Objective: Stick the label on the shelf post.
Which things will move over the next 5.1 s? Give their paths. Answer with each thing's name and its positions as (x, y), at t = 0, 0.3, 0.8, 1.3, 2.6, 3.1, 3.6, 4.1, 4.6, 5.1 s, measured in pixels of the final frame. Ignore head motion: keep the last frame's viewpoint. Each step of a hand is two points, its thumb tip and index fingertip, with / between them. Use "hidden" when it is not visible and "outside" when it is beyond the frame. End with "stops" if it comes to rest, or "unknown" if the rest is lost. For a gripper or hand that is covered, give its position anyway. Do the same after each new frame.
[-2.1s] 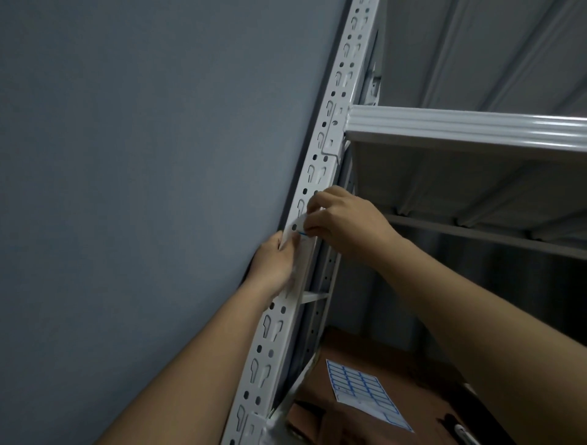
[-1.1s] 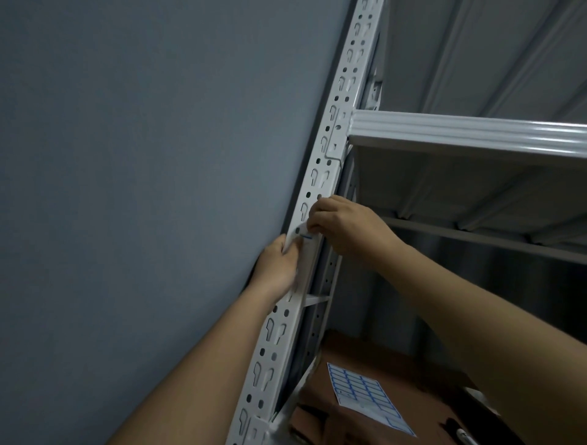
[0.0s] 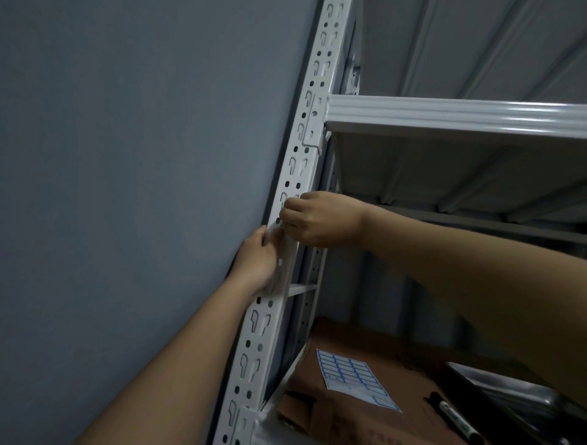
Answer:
left hand: (277, 222)/(285, 224) (278, 221)/(283, 224) (279, 226)/(285, 227) (285, 218)/(288, 215) (294, 222)/(291, 225) (289, 221)/(293, 225) (287, 223)/(287, 233) (286, 222)/(291, 238) stops
right hand: (292, 218)/(300, 223) (292, 210)/(294, 210) (304, 229)/(298, 225) (292, 237)/(289, 218) (291, 240)/(285, 221) (291, 238)/(289, 219) (289, 237)/(287, 218) (291, 238)/(287, 219) stops

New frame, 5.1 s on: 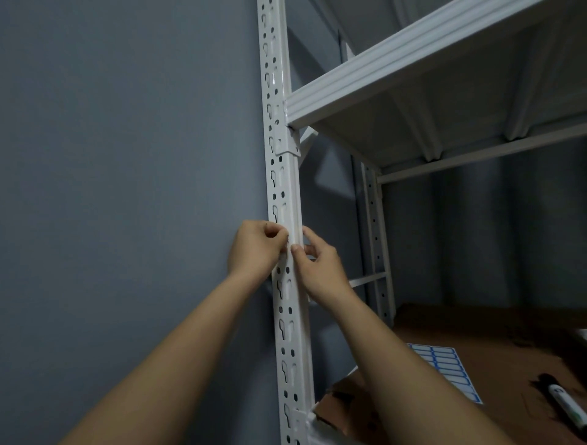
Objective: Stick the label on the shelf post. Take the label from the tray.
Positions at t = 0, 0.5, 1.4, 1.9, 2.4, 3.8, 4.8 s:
left hand: (281, 234)/(289, 244) (283, 234)/(290, 237) (282, 233)/(286, 245) (281, 232)/(285, 242) (279, 225)/(280, 231) (476, 264)/(488, 277) outside
right hand: (292, 244)/(292, 225) (292, 245)/(292, 225) (292, 244)/(295, 224) (294, 243)/(299, 222) (294, 243)/(298, 222) (503, 294)/(479, 293) outside

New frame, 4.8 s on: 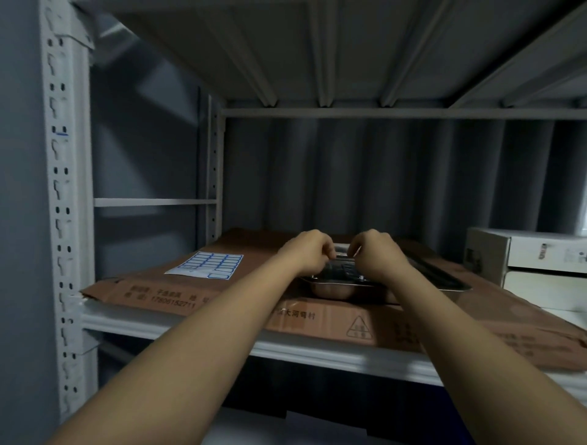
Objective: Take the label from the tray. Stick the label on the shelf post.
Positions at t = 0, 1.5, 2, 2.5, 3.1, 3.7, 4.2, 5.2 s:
left hand: (328, 256)/(334, 258) (38, 145)/(49, 133) (46, 127)/(54, 129) (47, 131)/(54, 135) (47, 133)/(55, 131) (57, 140)/(54, 133) (58, 141)/(56, 145) (79, 147)/(55, 119)
right hand: (357, 255)/(348, 254) (73, 146)/(65, 126) (74, 145)/(69, 119) (75, 147)/(77, 120) (70, 146)/(83, 123) (74, 148)/(85, 126) (78, 149)/(90, 126) (61, 126)/(63, 112)

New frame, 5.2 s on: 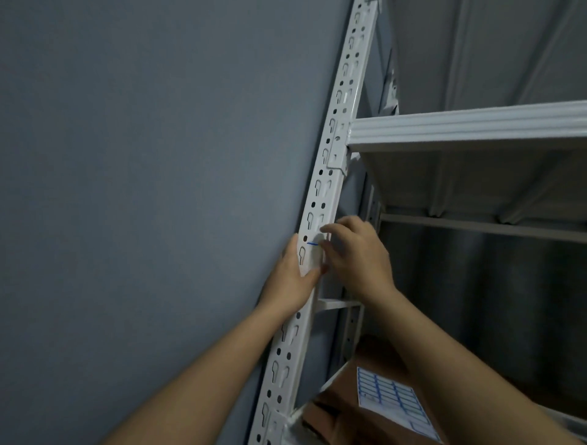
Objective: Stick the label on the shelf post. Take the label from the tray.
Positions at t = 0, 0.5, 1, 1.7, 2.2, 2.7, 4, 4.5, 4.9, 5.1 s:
left hand: (327, 259)/(308, 231) (327, 266)/(299, 237) (327, 267)/(302, 238) (325, 268)/(301, 238) (324, 266)/(305, 241) (327, 265)/(306, 239) (482, 350)/(484, 341) outside (573, 409)/(571, 407) (561, 406)/(562, 406)
right hand: (320, 240)/(321, 227) (303, 233)/(299, 234) (324, 252)/(318, 246) (324, 265)/(322, 245) (329, 267)/(321, 249) (329, 266)/(323, 254) (544, 379)/(554, 393) outside outside outside

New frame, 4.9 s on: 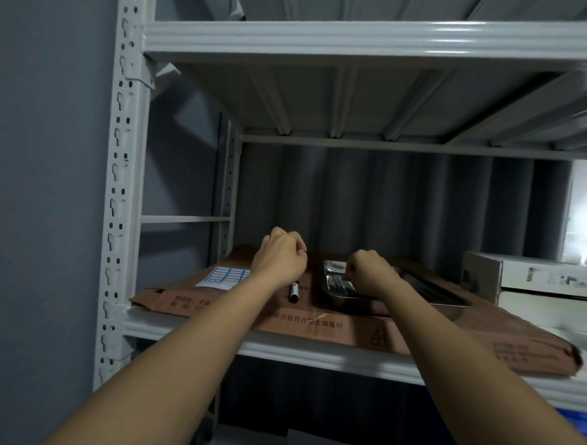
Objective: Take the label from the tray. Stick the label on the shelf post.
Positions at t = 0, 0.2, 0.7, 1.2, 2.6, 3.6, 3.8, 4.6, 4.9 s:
left hand: (301, 246)/(305, 246) (295, 246)/(299, 246) (248, 225)/(239, 235) (123, 189)/(129, 198) (123, 154)/(122, 153) stops
right hand: (347, 273)/(350, 272) (351, 271)/(346, 270) (271, 240)/(268, 233) (159, 194)/(156, 193) (133, 165)/(133, 156) (131, 165)/(136, 155) (131, 165)/(133, 155) (129, 166)/(128, 157) (129, 166)/(136, 155)

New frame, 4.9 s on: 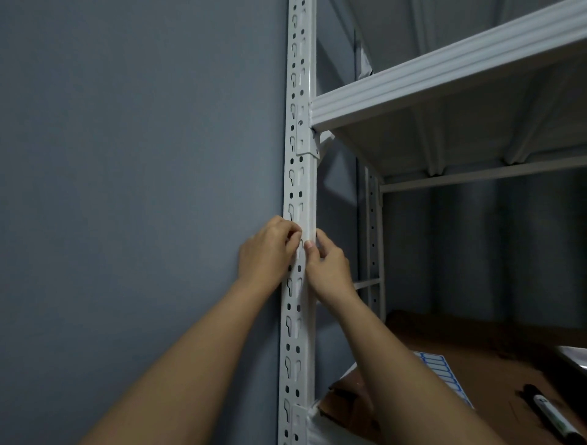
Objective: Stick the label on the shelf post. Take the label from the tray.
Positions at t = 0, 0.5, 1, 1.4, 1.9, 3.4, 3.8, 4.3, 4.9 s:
small blue-and-white sticker label: hidden hidden hidden (296, 236) (326, 243) outside outside hidden hidden
left hand: (297, 229)/(297, 231) (297, 226)/(294, 230) (293, 224)/(295, 230) (291, 229)/(295, 233) (318, 231)/(326, 237) outside outside outside outside
right hand: (304, 240)/(306, 228) (308, 239)/(311, 226) (309, 241)/(309, 229) (310, 250)/(306, 242) (329, 248)/(323, 240) outside outside outside outside

